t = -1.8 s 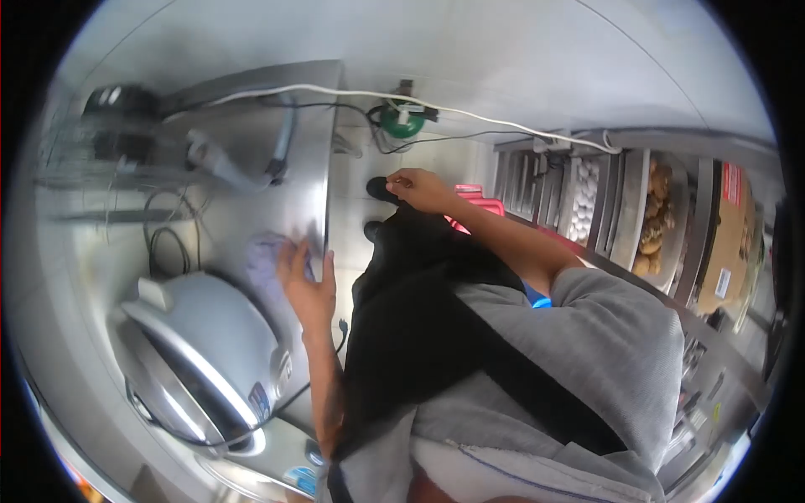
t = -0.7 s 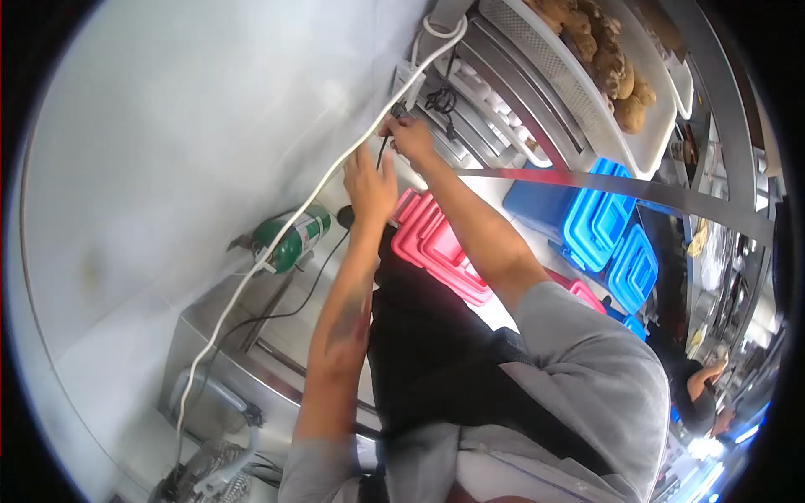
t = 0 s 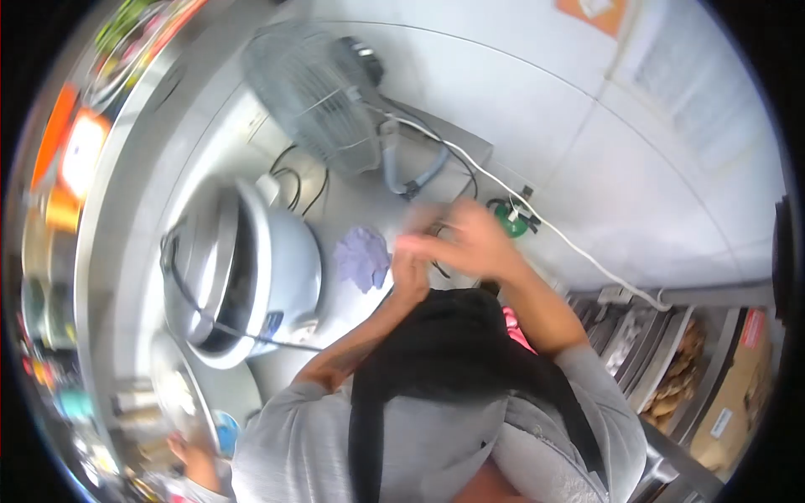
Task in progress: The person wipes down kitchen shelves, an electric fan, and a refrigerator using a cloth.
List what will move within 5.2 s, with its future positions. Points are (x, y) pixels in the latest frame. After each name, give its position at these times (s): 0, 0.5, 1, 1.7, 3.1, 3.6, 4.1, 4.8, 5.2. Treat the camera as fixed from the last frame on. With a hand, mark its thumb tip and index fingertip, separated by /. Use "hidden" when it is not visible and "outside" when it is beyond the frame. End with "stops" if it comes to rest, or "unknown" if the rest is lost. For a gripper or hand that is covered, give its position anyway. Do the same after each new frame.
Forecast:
lavender cleaning cloth: (362, 258) (362, 258) (360, 238) (353, 242) (346, 236) (359, 273) (372, 152) (298, 164) (262, 91)
gray wire-cage electric fan: (317, 98) (317, 98) (320, 103) (338, 108) (312, 118) (310, 108) (310, 108) (309, 115) (316, 116)
black power cord with plug: (443, 268) (383, 282) (412, 245) stops
left hand: (419, 249)/(428, 246) (337, 223)/(329, 222) (367, 250)/(347, 241) (364, 255)/(334, 242) (350, 244)/(331, 233) (353, 281)/(347, 281) (393, 174)/(366, 152) (309, 165)/(275, 169) (270, 89)/(259, 93)
right hand: (405, 248)/(415, 238) (394, 235)/(395, 230) (387, 167)/(401, 157) (410, 164)/(418, 170) (402, 149)/(404, 150) (433, 172)/(429, 166) (372, 136)/(351, 123) (420, 151)/(426, 127) (408, 143)/(408, 132)

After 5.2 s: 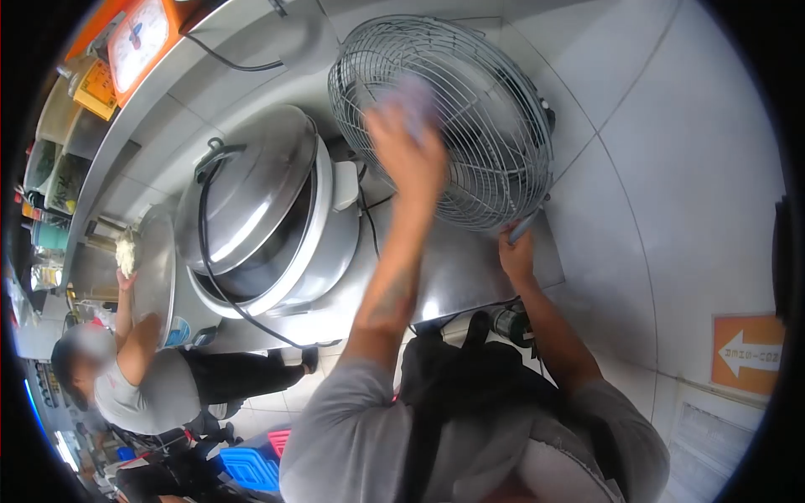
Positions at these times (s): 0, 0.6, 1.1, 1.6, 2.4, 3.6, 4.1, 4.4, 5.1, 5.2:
lavender cleaning cloth: (407, 103) (427, 219) (589, 165) (571, 171) (496, 103) (447, 219) (454, 225) (426, 206) (420, 269) (407, 249)
gray wire-cage electric fan: (443, 122) (447, 129) (422, 143) (457, 121) (444, 150) (468, 143) (486, 162) (485, 166) stops
left hand: (419, 111)/(403, 102) (430, 236)/(417, 205) (408, 192)/(401, 182) (463, 64)/(450, 38) (435, 40)/(431, 18) (466, 237)/(449, 218) (461, 247)/(456, 230) (452, 224)/(436, 205) (407, 231)/(403, 216) (425, 208)/(418, 196)
right hand: (502, 233)/(511, 222) (507, 243)/(522, 228) (552, 187)/(549, 178) (555, 188)/(565, 160) (507, 122)/(516, 90) (511, 225)/(518, 217) (508, 227)/(516, 217) (509, 226)/(517, 218) (511, 236)/(517, 229) (511, 236)/(514, 225)

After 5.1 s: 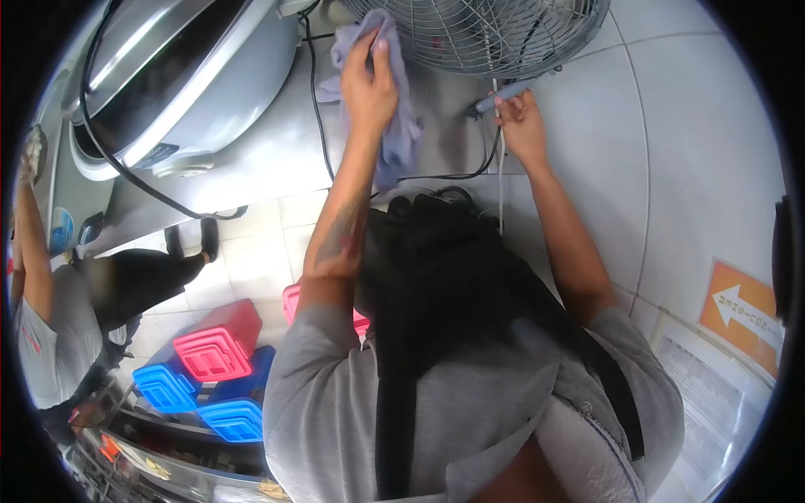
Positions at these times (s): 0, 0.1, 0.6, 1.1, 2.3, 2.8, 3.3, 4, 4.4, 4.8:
lavender cleaning cloth: (384, 101) (360, 82) (363, 81) (372, 105) (353, 65) (463, 161) (474, 159) outside outside hidden
gray wire-cage electric fan: (484, 19) (489, 14) (488, 14) (482, 10) (493, 14) outside outside outside outside outside
left hand: (381, 46)/(379, 28) (402, 35)/(396, 21) (402, 48)/(409, 34) (351, 88)/(350, 68) (350, 61)/(348, 41) (456, 146)/(466, 139) (486, 123)/(481, 110) outside outside unknown
right hand: (497, 99)/(504, 95) (496, 100)/(502, 90) (494, 96)/(503, 89) (393, 107)/(400, 94) (500, 81)/(500, 83) (521, 97)/(519, 90) (526, 156)/(511, 144) (562, 75)/(553, 69) (561, 88)/(547, 81) (537, 87)/(508, 85)

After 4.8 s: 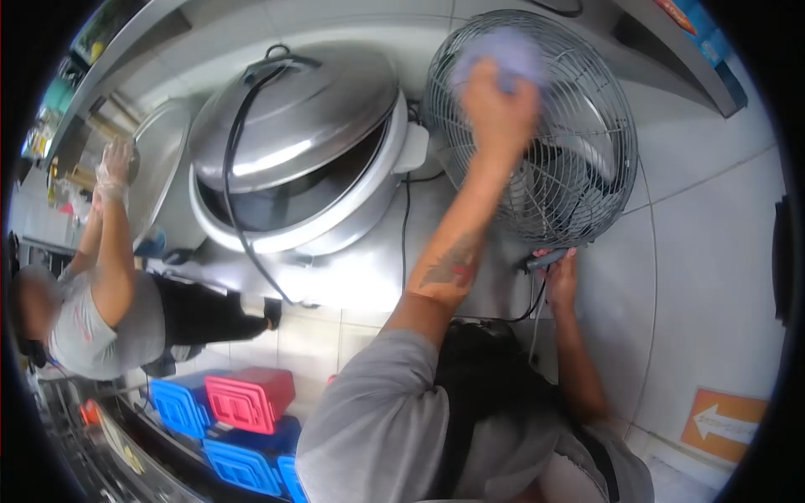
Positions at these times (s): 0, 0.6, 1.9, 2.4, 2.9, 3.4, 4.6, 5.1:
lavender cleaning cloth: (501, 59) (609, 70) (544, 285) (453, 278) (503, 230) (494, 221) (616, 93) (539, 267)
gray wire-cage electric fan: (531, 132) (535, 135) (534, 156) (534, 156) (527, 192) (522, 203) (541, 178) (544, 161)
left hand: (519, 77)/(499, 65) (620, 91)/(613, 84) (499, 292)/(491, 288) (453, 254)/(454, 245) (509, 245)/(498, 222) (497, 236)/(487, 218) (615, 133)/(605, 113) (538, 285)/(547, 273)
right hand: (572, 250)/(551, 247) (571, 246)/(554, 241) (537, 295)/(555, 275) (531, 279)/(548, 261) (550, 245)/(557, 242) (551, 246)/(558, 245) (577, 262)/(545, 254) (529, 269)/(535, 263)

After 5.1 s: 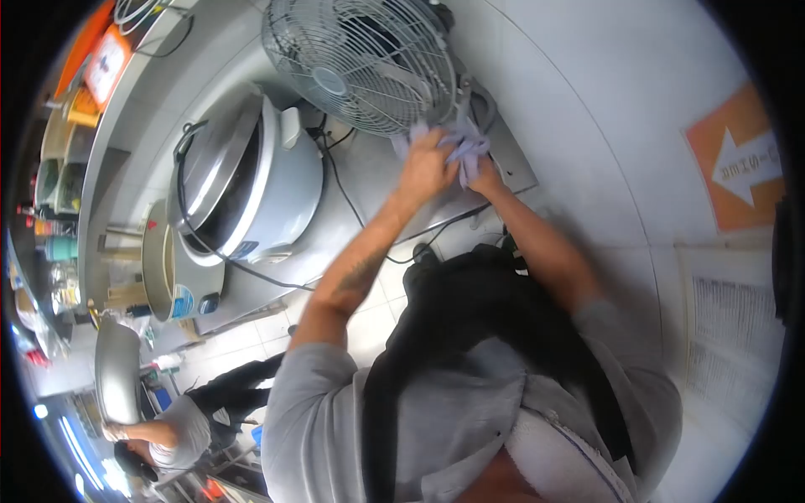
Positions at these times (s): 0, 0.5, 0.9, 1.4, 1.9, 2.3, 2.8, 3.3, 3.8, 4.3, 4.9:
lavender cleaning cloth: (453, 142) (369, 184) (400, 171) (378, 196) (383, 219) (293, 254) (212, 290) (162, 314) (184, 394) (196, 392) (179, 394)
left hand: (448, 156)/(449, 140) (373, 188)/(371, 188) (348, 251)/(350, 246) (310, 271)/(317, 267) (353, 221)/(363, 203) (256, 266)/(250, 243) (218, 254)/(215, 239) (221, 343)/(210, 340) (182, 391)/(178, 390) (192, 392)/(197, 391) (183, 405)/(181, 403)
right hand: (455, 151)/(462, 143) (452, 144)/(463, 137) (405, 184)/(409, 163) (388, 212)/(371, 207) (447, 201)/(443, 187) (464, 94)/(474, 82) unknown

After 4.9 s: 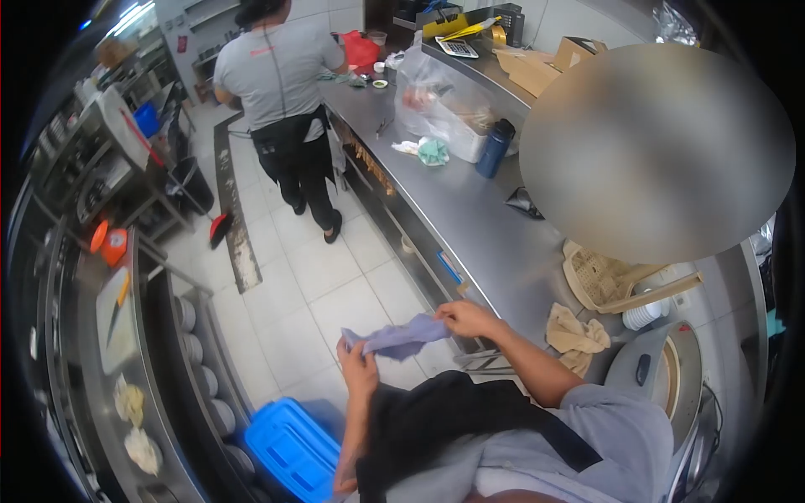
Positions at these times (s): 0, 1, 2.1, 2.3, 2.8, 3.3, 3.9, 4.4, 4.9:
lavender cleaning cloth: (399, 337) (489, 376) outside outside hidden hidden hidden hidden hidden
left hand: (368, 348)/(370, 341) (473, 336)/(479, 332) outside outside unknown
right hand: (447, 321)/(438, 317) (509, 414)/(514, 406) outside outside unknown

